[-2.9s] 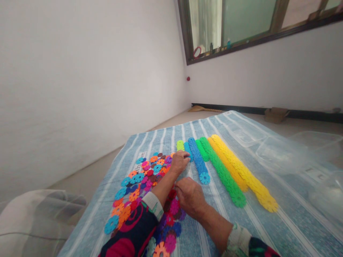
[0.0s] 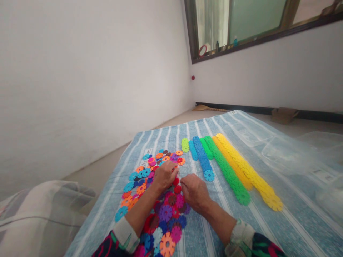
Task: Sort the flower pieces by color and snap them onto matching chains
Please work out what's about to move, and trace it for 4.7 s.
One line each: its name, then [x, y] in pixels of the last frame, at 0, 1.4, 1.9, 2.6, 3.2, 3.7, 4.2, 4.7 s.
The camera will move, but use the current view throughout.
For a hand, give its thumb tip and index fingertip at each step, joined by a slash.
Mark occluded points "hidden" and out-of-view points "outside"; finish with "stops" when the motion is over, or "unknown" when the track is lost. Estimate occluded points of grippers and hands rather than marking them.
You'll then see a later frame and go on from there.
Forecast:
left hand: [177, 168]/[178, 169] [130, 201]/[133, 198] [130, 201]/[133, 200] [131, 204]/[134, 202] [132, 204]/[135, 203] stops
right hand: [184, 183]/[183, 188] [186, 186]/[183, 189] [186, 188]/[183, 189] stops

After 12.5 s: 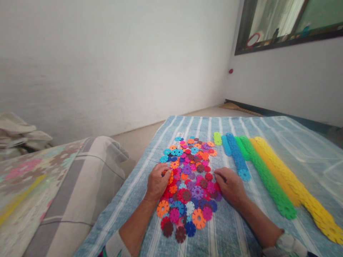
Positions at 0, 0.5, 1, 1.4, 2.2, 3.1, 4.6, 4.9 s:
small light blue flower piece: [192, 138] [192, 138] [192, 138] [192, 138] [192, 138] [192, 135] [227, 150] [227, 150]
left hand: [169, 170]/[171, 171] [169, 170]/[171, 171] [169, 170]/[171, 171] [169, 170]/[171, 171] [200, 148]/[197, 145] [190, 136]/[191, 135] [224, 148]/[227, 148] [224, 150]/[224, 148]

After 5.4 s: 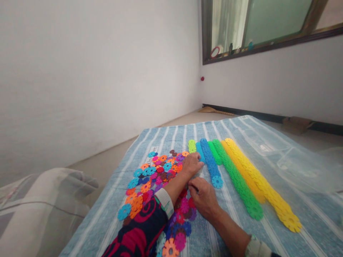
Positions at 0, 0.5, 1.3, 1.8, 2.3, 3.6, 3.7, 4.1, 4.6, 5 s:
small light blue flower piece: [168, 166] hidden hidden hidden [171, 158] [202, 161] [203, 165] stops
left hand: [200, 163]/[200, 160] [176, 171]/[175, 169] [163, 190]/[166, 188] [172, 164]/[171, 164] [170, 164]/[171, 164] [196, 159]/[197, 160] [194, 161]/[195, 162] [162, 174]/[163, 174] [159, 192]/[161, 187] [157, 188]/[156, 183]

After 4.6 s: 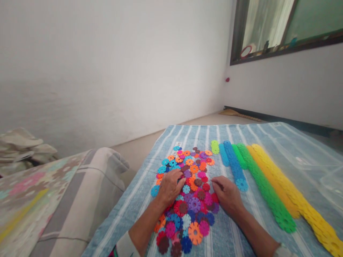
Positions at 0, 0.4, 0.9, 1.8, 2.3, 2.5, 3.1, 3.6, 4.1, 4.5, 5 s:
small light blue flower piece: hidden hidden hidden [175, 171] [174, 170] [175, 165] [224, 156] [226, 159] [227, 164] stops
left hand: [184, 179]/[184, 175] [181, 176]/[180, 171] [188, 184]/[188, 181] [176, 171]/[175, 171] [175, 173]/[175, 170] [176, 169]/[177, 168] [220, 158]/[224, 160] [223, 159]/[227, 158] [211, 165]/[213, 168] [190, 176]/[191, 175] [180, 172]/[183, 172]

